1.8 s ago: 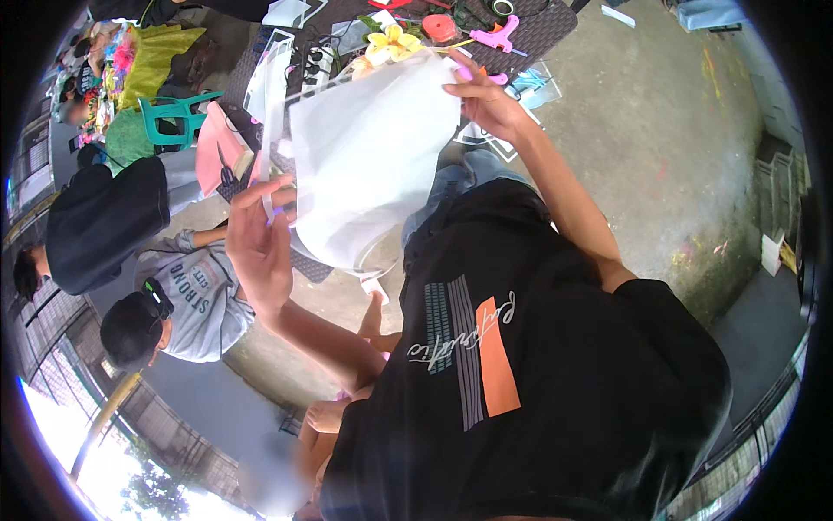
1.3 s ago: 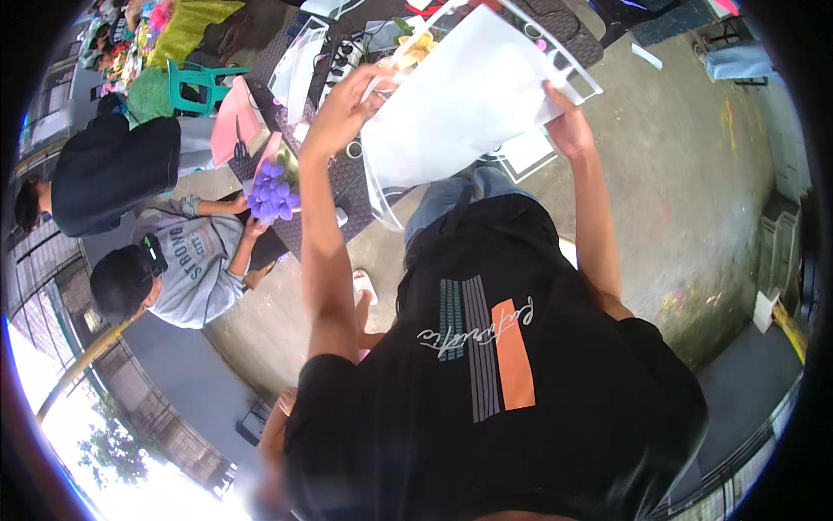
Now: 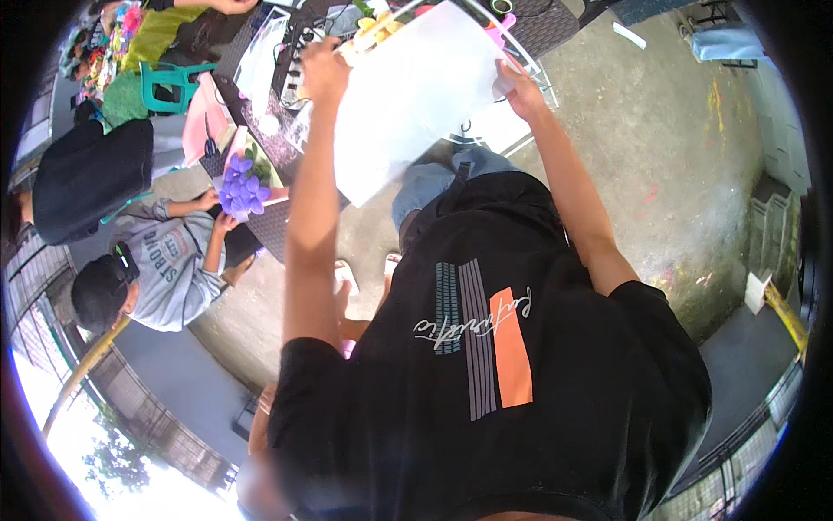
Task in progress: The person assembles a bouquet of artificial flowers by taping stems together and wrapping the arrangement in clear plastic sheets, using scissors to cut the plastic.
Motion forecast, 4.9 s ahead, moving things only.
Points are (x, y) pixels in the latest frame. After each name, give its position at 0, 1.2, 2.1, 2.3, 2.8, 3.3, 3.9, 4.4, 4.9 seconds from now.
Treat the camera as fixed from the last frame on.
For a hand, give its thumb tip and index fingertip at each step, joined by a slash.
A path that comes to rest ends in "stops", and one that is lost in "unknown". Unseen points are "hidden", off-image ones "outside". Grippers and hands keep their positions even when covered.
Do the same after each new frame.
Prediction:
translucent plastic sheet with white border: (414, 98) (431, 86) (404, 98) (406, 101) (406, 100) (404, 98) (410, 100) (416, 100) (411, 107)
left hand: (354, 55)/(353, 43) (447, 10)/(452, 9) (416, 30)/(412, 16) (413, 21)/(415, 18) (424, 16)/(425, 13) (437, 16)/(432, 14) (434, 22)/(433, 20) (401, 75)/(395, 68) (367, 170)/(368, 171)
right hand: (513, 63)/(509, 54) (516, 88)/(527, 64) (487, 131)/(472, 107) (481, 121)/(486, 86) (465, 104)/(474, 88) (466, 101)/(476, 87) (472, 100)/(476, 90) (489, 91)/(494, 86) (496, 77)/(495, 77)

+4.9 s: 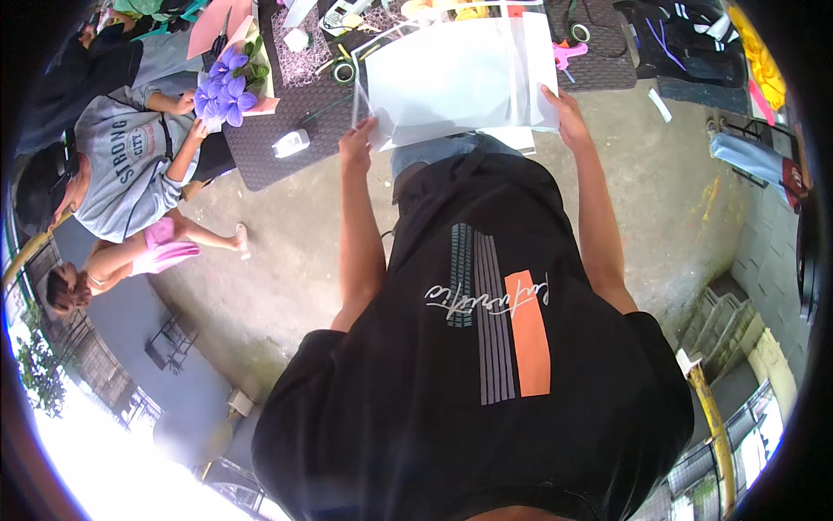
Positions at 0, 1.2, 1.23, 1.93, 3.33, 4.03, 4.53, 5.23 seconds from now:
translucent plastic sheet with white border: (453, 78) (546, 106) (545, 112) (355, 139) (304, 120) (527, 79) (569, 49) (553, 44)
left hand: (379, 121)/(377, 122) (473, 120)/(480, 97) (477, 125)/(484, 103) (312, 216)/(316, 211) (255, 190)/(261, 183) (427, 84)/(425, 79) (499, 62)/(493, 62) (545, 65)/(541, 50)
right hand: (551, 89)/(545, 87) (633, 179)/(629, 170) (632, 186)/(628, 177) (449, 109)/(449, 102) (438, 109)/(443, 102) (601, 191)/(605, 189) (649, 119)/(649, 116) (634, 63)/(635, 60)

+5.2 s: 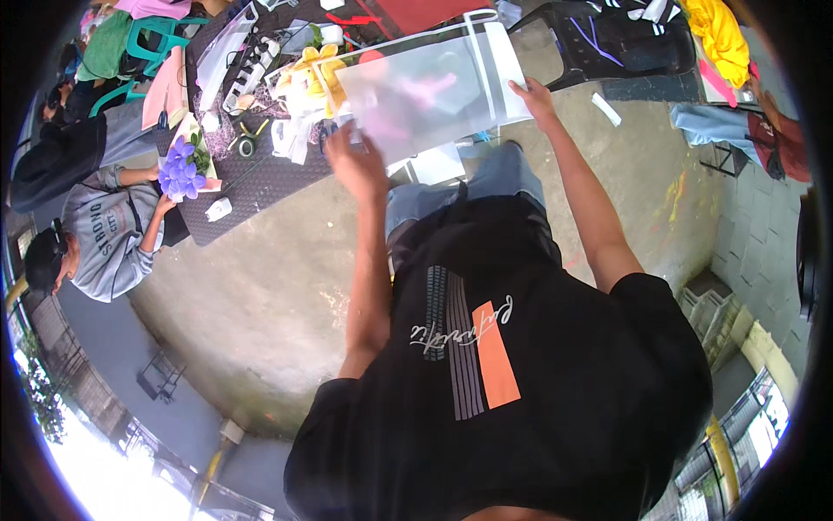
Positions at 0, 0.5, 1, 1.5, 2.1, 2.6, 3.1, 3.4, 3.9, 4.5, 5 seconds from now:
translucent plastic sheet with white border: (423, 91) (410, 100) (416, 100) (416, 103) (414, 105) (427, 93) (436, 75) (436, 72) (438, 73) (461, 92) (475, 111)
left hand: (373, 138)/(365, 126) (485, 95)/(471, 101) (488, 103)/(473, 111) (476, 104)/(468, 102) (492, 115)/(483, 102) (508, 85)/(499, 86) (413, 96)/(388, 93) (386, 73)/(363, 104) (386, 103)/(385, 111) (444, 160)/(442, 157) (474, 179)/(474, 173)
right hand: (514, 87)/(523, 81) (495, 90)/(506, 68) (501, 95)/(505, 61) (498, 97)/(492, 69) (494, 102)/(492, 68) (515, 85)/(518, 57) (531, 69)/(527, 63) (529, 71)/(524, 67) (538, 73)/(533, 72) (540, 44)/(532, 53) (535, 31)/(538, 45)

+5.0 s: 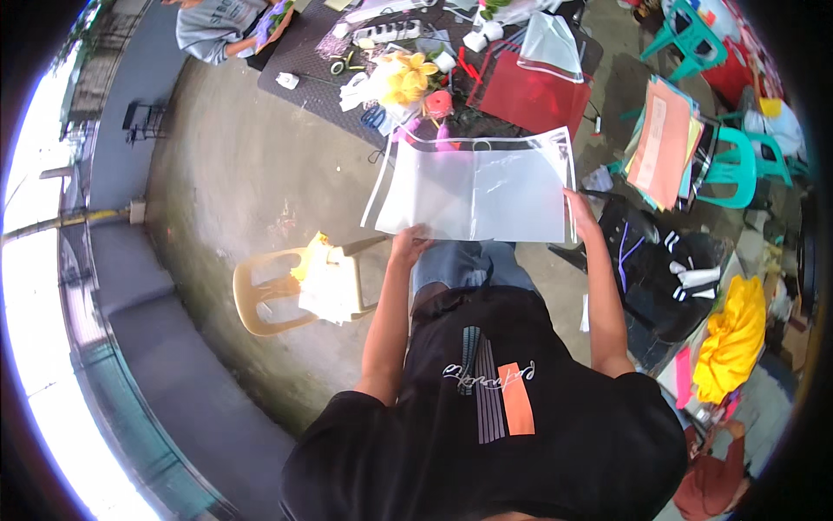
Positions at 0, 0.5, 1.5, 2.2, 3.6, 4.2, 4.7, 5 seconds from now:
translucent plastic sheet with white border: (472, 190) (479, 189) (488, 198) (479, 194) (504, 177) (491, 179) (488, 182) (483, 178)
blue-handled scissors: (376, 116) (376, 116) hidden (383, 121) (521, 180) (471, 167) (460, 176) (456, 175)
left hand: (427, 225)/(433, 224) (441, 228)/(450, 223) (374, 146)/(373, 148) (395, 131)/(380, 121) (531, 186)/(530, 179) (471, 185)/(469, 177) (459, 196)/(457, 186) (457, 194)/(456, 186)
right hand: (571, 188)/(562, 198) (576, 191)/(575, 199) (583, 194)/(583, 199) (575, 198)/(572, 206) (559, 199)/(564, 202) (572, 195)/(572, 201) (568, 194)/(571, 193) (544, 192)/(558, 173)

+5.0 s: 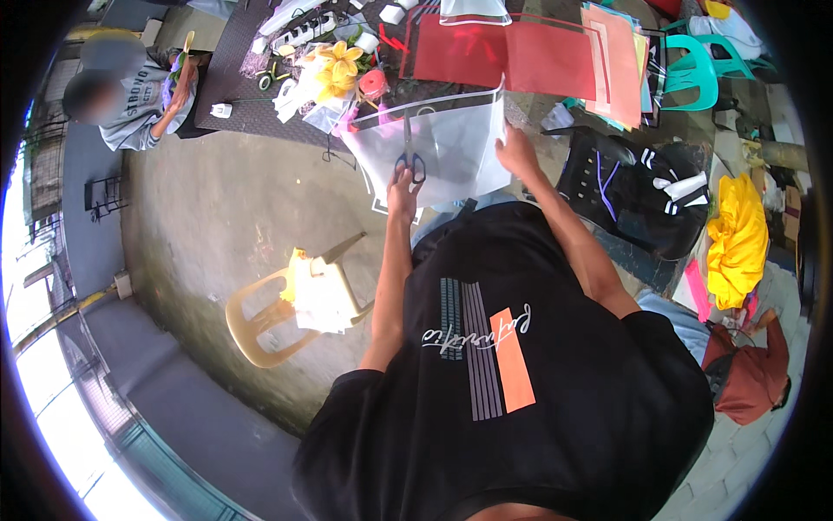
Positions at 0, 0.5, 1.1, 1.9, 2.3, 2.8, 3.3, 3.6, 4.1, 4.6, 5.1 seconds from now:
translucent plastic sheet with white border: (436, 147) (423, 152) (435, 155) (438, 155) (436, 151) (451, 150) (439, 156) (441, 157) (426, 152) stops
blue-handled scissors: (409, 152) (388, 159) (377, 165) (393, 156) (440, 145) (445, 148) (438, 152) (445, 150) (439, 148) (439, 145) (448, 146)
left hand: (415, 171)/(412, 164) (400, 174)/(398, 167) (391, 177)/(387, 171) (404, 172)/(402, 162) (448, 167)/(445, 157) (450, 161)/(450, 153) (450, 161)/(451, 152) (451, 163)/(452, 155) (449, 162)/(449, 152) (446, 159)/(448, 148) (454, 161)/(452, 152)
right hand: (502, 143)/(512, 120) (493, 164)/(492, 116) (527, 156)/(527, 124) (483, 172)/(468, 151) (480, 173)/(466, 150) (546, 143)/(552, 139) (538, 147)/(546, 144) (536, 148)/(539, 142) (483, 159)/(489, 155) (473, 161)/(477, 157) (479, 164)/(476, 159)

